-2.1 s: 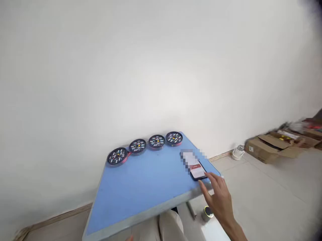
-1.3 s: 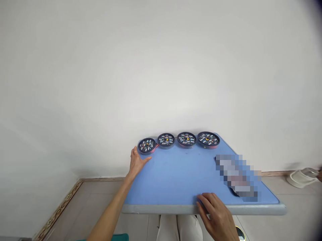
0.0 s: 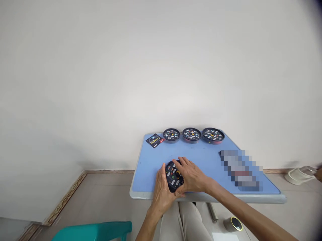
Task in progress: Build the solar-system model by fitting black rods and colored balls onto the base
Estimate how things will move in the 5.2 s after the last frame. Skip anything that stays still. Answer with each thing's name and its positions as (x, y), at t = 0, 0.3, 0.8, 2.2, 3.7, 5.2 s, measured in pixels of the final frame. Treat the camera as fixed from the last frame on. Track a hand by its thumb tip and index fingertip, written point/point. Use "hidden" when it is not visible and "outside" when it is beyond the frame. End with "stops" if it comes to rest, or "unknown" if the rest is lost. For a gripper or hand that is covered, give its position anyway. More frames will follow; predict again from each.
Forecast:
black round printed base lid: (174, 176) (172, 175) (181, 160) (195, 168) stops
clear round tub of balls and rods: hidden hidden (177, 178) (171, 175) stops
left hand: (183, 192)/(163, 163) (182, 190)/(162, 163) (180, 191)/(163, 164) (173, 185)/(158, 166) stops
right hand: (178, 195)/(173, 161) (176, 191)/(169, 164) (179, 168)/(175, 151) (196, 178)/(195, 157) (192, 178)/(193, 159) (194, 180)/(192, 159)

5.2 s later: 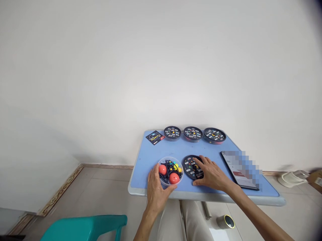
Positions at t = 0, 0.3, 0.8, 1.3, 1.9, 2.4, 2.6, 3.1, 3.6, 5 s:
black round printed base lid: (194, 167) (197, 166) (206, 164) (205, 167) (195, 169) stops
clear round tub of balls and rods: (170, 172) (176, 173) (181, 173) (175, 172) (169, 172) (164, 171) (165, 170) (164, 168) stops
short black center post: hidden hidden hidden hidden hidden (167, 159) (181, 156) (190, 178) (199, 187) (223, 168)
left hand: (172, 183)/(159, 164) (177, 186)/(164, 163) (182, 186)/(168, 162) (177, 184)/(163, 162) (170, 184)/(157, 163) (168, 182)/(155, 162) (168, 183)/(154, 161) (185, 186)/(187, 180) (197, 194)/(199, 190) (196, 187)/(201, 188)
right hand: (194, 179)/(192, 158) (198, 177)/(197, 157) (205, 174)/(206, 154) (204, 178)/(204, 157) (178, 166)/(179, 166) (169, 165)/(170, 169) (176, 160)/(181, 167) (190, 176)/(189, 179) (199, 187)/(196, 188) (213, 168)/(212, 172)

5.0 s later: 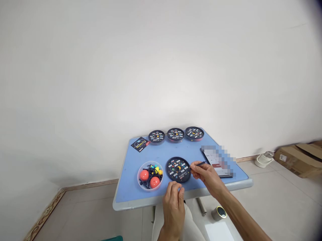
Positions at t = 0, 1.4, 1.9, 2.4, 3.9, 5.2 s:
short black center post: (199, 165) (179, 168) (178, 167) (178, 167) hidden hidden
left hand: (179, 188)/(184, 188) (180, 180)/(171, 166) (179, 179)/(171, 166) (179, 179)/(171, 166) (177, 163)/(180, 168) (177, 163)/(181, 169)
right hand: (191, 166)/(192, 170) (180, 166)/(178, 168) (180, 167)/(179, 170) (180, 167)/(180, 167) (182, 172)/(182, 171) (181, 173)/(182, 172)

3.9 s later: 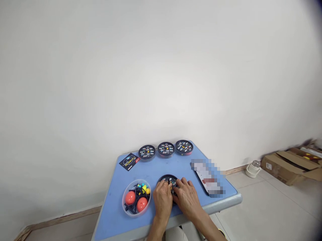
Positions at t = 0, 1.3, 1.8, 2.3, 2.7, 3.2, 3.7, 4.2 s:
left hand: (167, 182)/(171, 187) (168, 182)/(172, 189) (168, 182)/(171, 187) (166, 186)/(168, 179) (165, 205)/(169, 197) (157, 219)/(162, 210) (133, 220)/(133, 209) (127, 210)/(127, 202)
right hand: (173, 193)/(173, 192) (173, 193)/(173, 192) (174, 193)/(173, 192) (178, 187)/(175, 185) (173, 188)/(170, 186) (169, 184)/(168, 186) (138, 199)/(135, 202) (142, 187)/(140, 193)

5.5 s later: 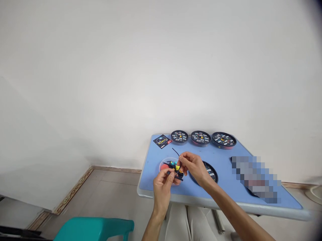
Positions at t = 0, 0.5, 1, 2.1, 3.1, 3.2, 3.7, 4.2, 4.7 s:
long curved thin black rod: (177, 154) (199, 165) (212, 175) (229, 192) (229, 190) (230, 190) (230, 189) (232, 188) (233, 152)
straight black connector arm: (174, 175) (188, 186) (196, 191) (191, 191) (193, 189) (193, 190) (195, 188) (200, 189) (209, 159)
left hand: (174, 171)/(174, 171) (189, 181)/(190, 183) (195, 186)/(193, 186) (182, 190)/(179, 188) (187, 186)/(183, 186) (187, 187)/(183, 186) (189, 186)/(184, 185) (196, 186)/(190, 184) (209, 161)/(209, 160)
right hand: (178, 156)/(180, 162) (195, 172)/(192, 175) (200, 183)/(199, 187) (217, 190)/(212, 198) (217, 187)/(214, 197) (217, 187)/(214, 197) (217, 186)/(214, 197) (219, 183)/(214, 192) (216, 155)/(213, 160)

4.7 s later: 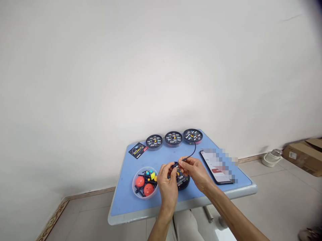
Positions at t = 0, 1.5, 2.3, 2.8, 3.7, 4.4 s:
long curved thin black rod: (191, 153) (192, 159) (189, 161) stops
straight black connector arm: (175, 165) (177, 172) (179, 172) stops
short curved thin black rod: hidden hidden hidden hidden (163, 177) (175, 208)
left hand: (175, 167)/(176, 164) (176, 174)/(180, 175) (151, 199)/(154, 191) (138, 198)/(142, 193) (143, 174)/(147, 176) (164, 200)/(164, 190)
right hand: (178, 160)/(179, 163) (181, 171)/(182, 176) (158, 178)/(159, 184) (147, 173)/(147, 174) (159, 170)/(161, 173) (169, 196)/(169, 199)

